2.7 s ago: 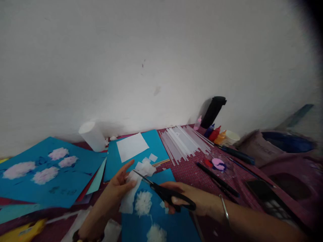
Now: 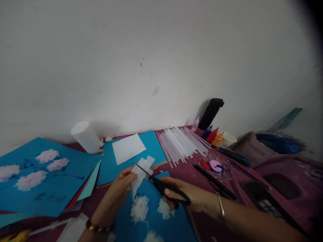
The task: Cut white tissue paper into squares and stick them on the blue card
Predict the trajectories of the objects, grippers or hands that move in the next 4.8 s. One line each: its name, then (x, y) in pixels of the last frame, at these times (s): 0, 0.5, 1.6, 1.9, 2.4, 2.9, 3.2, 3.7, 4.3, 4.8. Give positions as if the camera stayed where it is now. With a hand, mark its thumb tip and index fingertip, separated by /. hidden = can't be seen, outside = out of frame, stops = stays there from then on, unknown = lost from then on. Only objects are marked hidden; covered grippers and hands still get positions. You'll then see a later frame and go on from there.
black-handled scissors: (160, 186) (161, 181) (160, 184) (161, 183) (160, 184) (162, 180) (162, 186) (161, 185) (160, 187) outside
white tissue strip: (137, 180) (136, 175) (140, 175) (138, 173) (137, 173) (134, 173) (129, 169) (137, 174) (138, 175) (113, 226)
left hand: (139, 174)/(138, 173) (136, 178)/(134, 177) (142, 176)/(142, 177) (141, 174)/(139, 174) (142, 174)/(140, 174) (139, 175)/(135, 176) (135, 167)/(131, 170) (141, 170)/(138, 174) (141, 173)/(138, 175) (112, 223)/(116, 216)
right hand: (165, 193)/(155, 186) (164, 187)/(159, 186) (166, 193)/(155, 187) (167, 194)/(155, 186) (165, 194)/(156, 187) (166, 189)/(160, 188) (169, 198)/(157, 191) (164, 200)/(155, 189) (163, 201)/(156, 190) outside

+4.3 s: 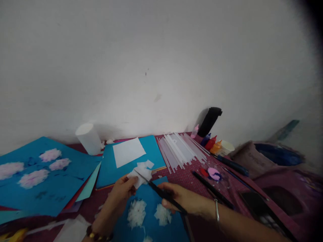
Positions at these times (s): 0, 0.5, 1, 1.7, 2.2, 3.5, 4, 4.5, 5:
black-handled scissors: (158, 191) outside outside stops
white tissue strip: (137, 178) (112, 225) outside (139, 181) hidden hidden hidden hidden hidden
pile of small white tissue squares: (144, 170) (144, 170) (144, 170) (141, 171) (133, 170) (143, 172) stops
left hand: (140, 175)/(137, 178) (112, 221)/(115, 216) outside (134, 193)/(137, 186) unknown
right hand: (161, 204)/(154, 194) outside outside (150, 177)/(145, 167) (136, 179)/(135, 170) (152, 172)/(150, 168) (144, 171)/(144, 171) (151, 170)/(150, 168) (144, 169)/(144, 169)

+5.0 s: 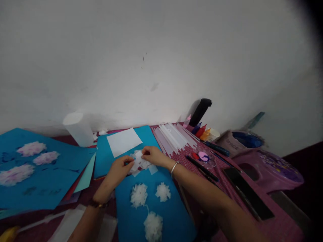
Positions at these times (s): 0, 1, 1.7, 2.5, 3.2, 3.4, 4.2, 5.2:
pile of small white tissue squares: (140, 162) (142, 162) (141, 160) (140, 163) (141, 161) (141, 162) (140, 163) (134, 166)
left hand: (136, 163)/(135, 164) (141, 159)/(137, 165) (134, 155)/(133, 161) (134, 161)/(133, 164) (134, 159)/(133, 156) (136, 156)/(135, 156) (131, 156)/(131, 161) (128, 157)/(128, 160)
right hand: (142, 158)/(143, 158) (145, 157)/(144, 156) (148, 151)/(147, 153) (144, 153)/(143, 152) (142, 154)/(142, 153) (142, 156)/(143, 156) (141, 153)/(140, 154) (136, 168)/(133, 160)

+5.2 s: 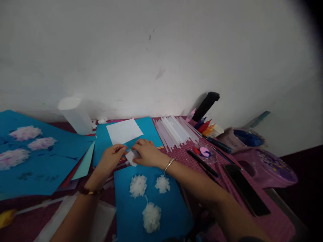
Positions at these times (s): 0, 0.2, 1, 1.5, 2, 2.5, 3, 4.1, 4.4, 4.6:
pile of small white tissue squares: (134, 157) (136, 155) (143, 154) stops
white tissue sheet: (76, 220) (76, 220) (76, 220) (76, 220) (76, 220) (76, 220) (66, 218) (59, 227) (72, 218) (61, 204)
right hand: (136, 159)/(133, 151) (139, 151)/(139, 150) (141, 148)/(140, 147) (174, 159)/(169, 157) (190, 205)/(183, 202) (187, 213)/(180, 207) (185, 214)/(177, 208) (186, 209)/(178, 205) (184, 216)/(175, 211) outside/(166, 224)

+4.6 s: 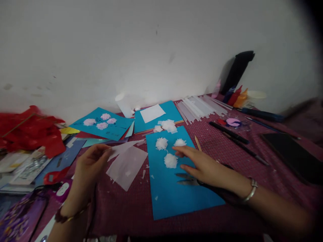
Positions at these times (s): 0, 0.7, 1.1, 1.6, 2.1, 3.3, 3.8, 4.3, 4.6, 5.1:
white tissue sheet: (123, 149) (169, 214) (175, 217) (164, 195) (179, 218) (172, 201) (172, 202) (178, 227) (186, 221) (183, 197)
left hand: (113, 151)/(112, 151) outside/(206, 240) outside/(177, 234) (140, 219)/(148, 216) (154, 234)/(162, 234) (154, 211)/(152, 214) (156, 212)/(153, 214) (159, 204)/(157, 200) (177, 203)/(180, 183) (180, 206)/(176, 209)
right hand: (184, 166)/(173, 150) outside/(192, 224) (209, 237)/(202, 239) (214, 236)/outside outside (193, 196)/(190, 194) (194, 196)/(191, 198) outside outside outside

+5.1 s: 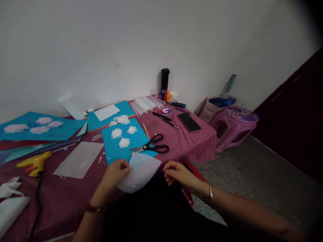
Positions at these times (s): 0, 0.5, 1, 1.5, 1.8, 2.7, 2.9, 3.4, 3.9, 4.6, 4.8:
white tissue sheet: (140, 172) (139, 183) (125, 180) (114, 156) (130, 171) (134, 165) stops
left hand: (130, 168)/(128, 172) (130, 179)/(128, 159) (114, 166)/(118, 162) unknown
right hand: (163, 174)/(163, 171) (152, 187)/(147, 179) (142, 161)/(146, 158) (129, 148)/(130, 148) (146, 175)/(143, 176) (149, 155)/(148, 157) (150, 158)/(146, 154) (150, 159)/(144, 155) (149, 157)/(144, 156) stops

